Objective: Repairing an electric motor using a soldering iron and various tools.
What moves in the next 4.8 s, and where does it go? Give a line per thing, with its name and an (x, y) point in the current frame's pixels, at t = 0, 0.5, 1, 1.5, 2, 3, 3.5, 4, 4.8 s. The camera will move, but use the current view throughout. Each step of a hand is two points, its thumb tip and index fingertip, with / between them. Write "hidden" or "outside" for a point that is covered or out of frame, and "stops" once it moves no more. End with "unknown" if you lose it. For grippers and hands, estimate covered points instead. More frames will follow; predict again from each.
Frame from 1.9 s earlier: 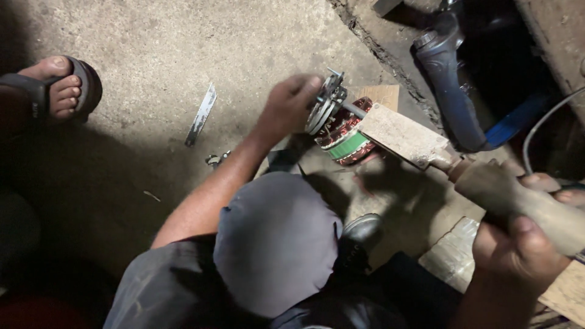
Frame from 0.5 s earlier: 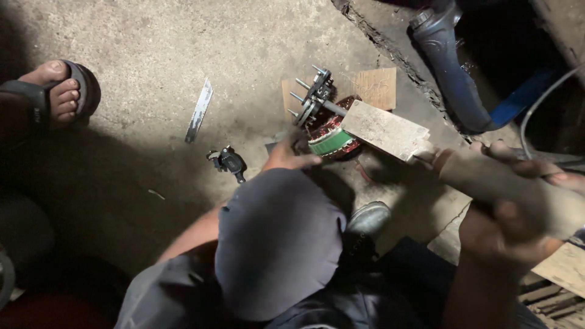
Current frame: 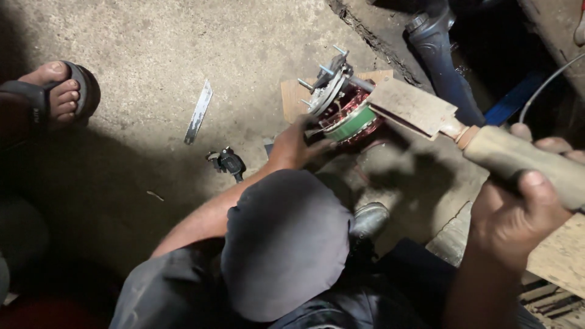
large soldering iron: (479, 144) (477, 156) (483, 172) (482, 176) (457, 152) (441, 133) (436, 135) (438, 134) (439, 129)
copper-wound stator with green band and rectifier: (344, 111) (348, 117) (351, 132) (311, 131) (304, 125) (311, 121) stops
left hand: (330, 145)/(314, 119) (312, 131)/(309, 125) (330, 124)/(322, 104) (285, 126)/(283, 116) (275, 129)/(275, 119) (280, 104)/(274, 100) (286, 105)/(281, 99) stops
right hand: (525, 180)/(562, 161) (518, 188)/(561, 179) (529, 215)/(573, 191) (503, 192)/(549, 168) (485, 161)/(522, 136) (493, 156)/(537, 132) (492, 161)/(538, 134) (495, 163)/(535, 138) (496, 158)/(536, 130)

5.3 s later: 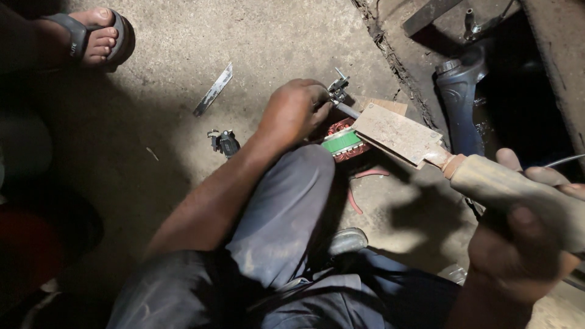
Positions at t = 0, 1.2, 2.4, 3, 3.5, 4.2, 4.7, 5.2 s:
right hand: (513, 212)/(558, 198) (495, 230)/(527, 198) (536, 208)/(554, 182) (527, 214)/(534, 194) (520, 209)/(556, 183) (497, 209)/(535, 202) (518, 207)/(556, 186) (521, 206)/(556, 181)

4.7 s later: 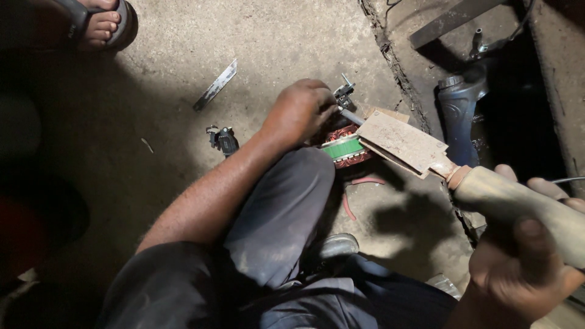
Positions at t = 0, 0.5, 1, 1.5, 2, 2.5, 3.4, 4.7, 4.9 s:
large soldering iron: (471, 186) (472, 186) (467, 183) (463, 181) (457, 176) (464, 174) (503, 195) (467, 184) (456, 172)
copper-wound stator with green band and rectifier: (343, 136) (343, 137) (340, 136) (337, 136) (336, 126) stops
red-handled needle-nose pliers: (346, 185) (346, 185) (346, 185) (346, 185) (346, 185) (346, 185) (354, 175) (289, 164) (193, 54)
left hand: (334, 109)/(331, 103) (334, 109)/(331, 103) (332, 113)/(333, 104) (330, 110)/(329, 103) (268, 78)/(263, 77) (268, 84)/(259, 81) (355, 197)/(367, 190) (305, 172)/(314, 158) (181, 47)/(180, 39)
right hand: (520, 225)/(554, 208) (523, 225)/(555, 203) (496, 225)/(530, 216) (513, 215)/(553, 194) (514, 209)/(547, 191) (510, 201)/(551, 179) (523, 207)/(580, 198) (502, 204)/(548, 187) (507, 198)/(541, 179)

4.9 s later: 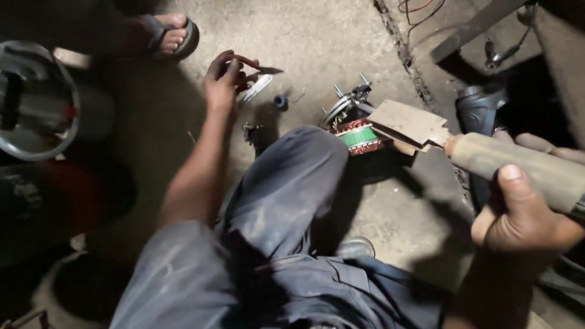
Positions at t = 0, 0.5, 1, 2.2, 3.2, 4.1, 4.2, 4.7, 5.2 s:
large soldering iron: (468, 153) (478, 148) (472, 146) (491, 144) (494, 142) (489, 143) stops
red-handled needle-nose pliers: (249, 66) (256, 83) (269, 58) (320, 90) (417, 54) (382, 60) (384, 73) (379, 52) (331, 94)
left hand: (240, 61)/(240, 56) (249, 88)/(254, 77) (266, 81)/(259, 74) (313, 102)/(297, 98) (405, 76)/(370, 64) (383, 66)/(342, 77) (379, 67)/(342, 80) (369, 72)/(338, 73) (329, 102)/(296, 103)
right hand: (516, 172)/(553, 156) (520, 176)/(565, 153) (510, 170)/(559, 156) (511, 159)/(554, 145) (512, 157)/(559, 142) (502, 152)/(549, 142) (503, 152)/(550, 142) (509, 156)/(554, 144) (518, 165)/(564, 149)

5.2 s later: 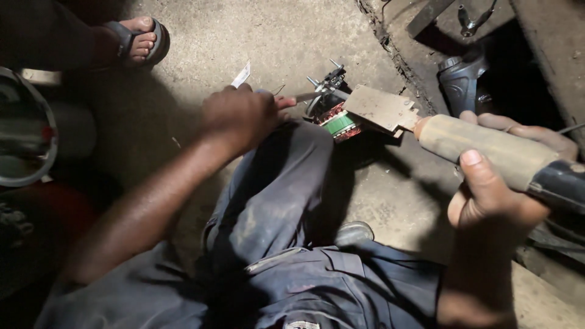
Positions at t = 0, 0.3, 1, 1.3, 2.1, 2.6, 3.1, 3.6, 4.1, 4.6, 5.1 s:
red-handled needle-nose pliers: (291, 101) (287, 91) hidden hidden hidden hidden (295, 105) (298, 95) (312, 91) (338, 71) (306, 90)
left hand: (289, 110)/(257, 115) (281, 105)/(283, 95) (281, 107)/(281, 78) (283, 113)/(306, 80) (306, 109)/(300, 83) (297, 103)/(295, 84) (287, 118)/(270, 123) (290, 117)/(277, 124) (295, 108)/(282, 113) (291, 45)/(311, 55) (310, 100)/(298, 109)
right hand: (475, 158)/(520, 134) (481, 159)/(525, 135) (472, 158)/(518, 137) (467, 151)/(517, 130) (468, 149)/(511, 132) (474, 153)/(518, 137) (474, 156)/(520, 136) (472, 156)/(514, 135) (460, 149)/(507, 130) (456, 141)/(505, 124) (457, 139)/(504, 127)

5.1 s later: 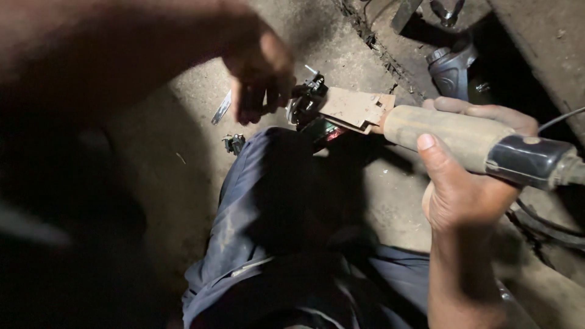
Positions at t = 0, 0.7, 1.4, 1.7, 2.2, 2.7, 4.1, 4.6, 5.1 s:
large soldering iron: (419, 130) (406, 131) (409, 129) (412, 123) (409, 127) (413, 127) (423, 137) (424, 141) (422, 133)
red-handled needle-nose pliers: (282, 94) (263, 117) (265, 83) (271, 72) hidden hidden hidden hidden hidden
left hand: (286, 105)/(277, 115) (269, 114)/(261, 122) (259, 114)/(252, 85) (257, 97)/(258, 49) (250, 81)/(285, 47) (260, 87)/(297, 64) (278, 116)/(270, 98) (276, 120)/(276, 85) (273, 107)/(282, 66)
right hand: (426, 135)/(474, 117) (427, 139)/(469, 113) (451, 145)/(480, 110) (453, 137)/(474, 110) (431, 136)/(478, 114) (428, 133)/(477, 114) (445, 141)/(493, 124) (454, 155)/(499, 131) (450, 148)/(495, 125)

